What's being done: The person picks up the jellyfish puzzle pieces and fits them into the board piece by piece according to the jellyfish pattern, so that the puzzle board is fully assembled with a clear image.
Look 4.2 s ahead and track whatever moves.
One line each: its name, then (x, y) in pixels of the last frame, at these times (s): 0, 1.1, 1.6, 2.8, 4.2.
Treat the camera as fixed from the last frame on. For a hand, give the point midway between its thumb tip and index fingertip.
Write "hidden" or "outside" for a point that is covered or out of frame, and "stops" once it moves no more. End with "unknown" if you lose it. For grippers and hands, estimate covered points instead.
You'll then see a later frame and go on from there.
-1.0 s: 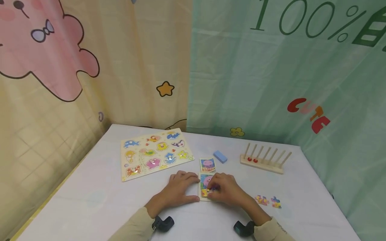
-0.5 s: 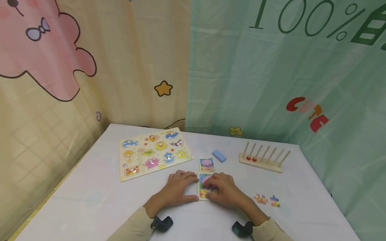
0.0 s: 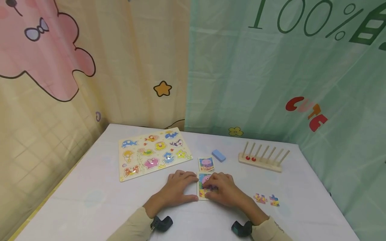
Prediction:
pink and orange jigsaw piece: (260, 198) (260, 198) (260, 198) (260, 197) (211, 193)
right hand: (203, 193) (262, 202) (263, 201) (262, 201) (212, 195)

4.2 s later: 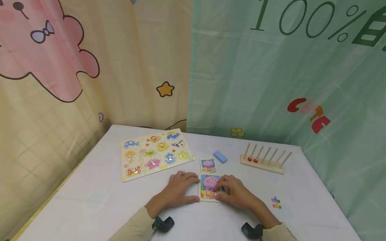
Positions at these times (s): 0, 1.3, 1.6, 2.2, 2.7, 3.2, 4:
blue and yellow jigsaw corner piece: (276, 203) (276, 203) (276, 203) (271, 198) (232, 187) (221, 193) (221, 193)
right hand: (213, 196) (271, 200) (281, 205) (272, 202) (233, 191) (223, 197) (221, 196)

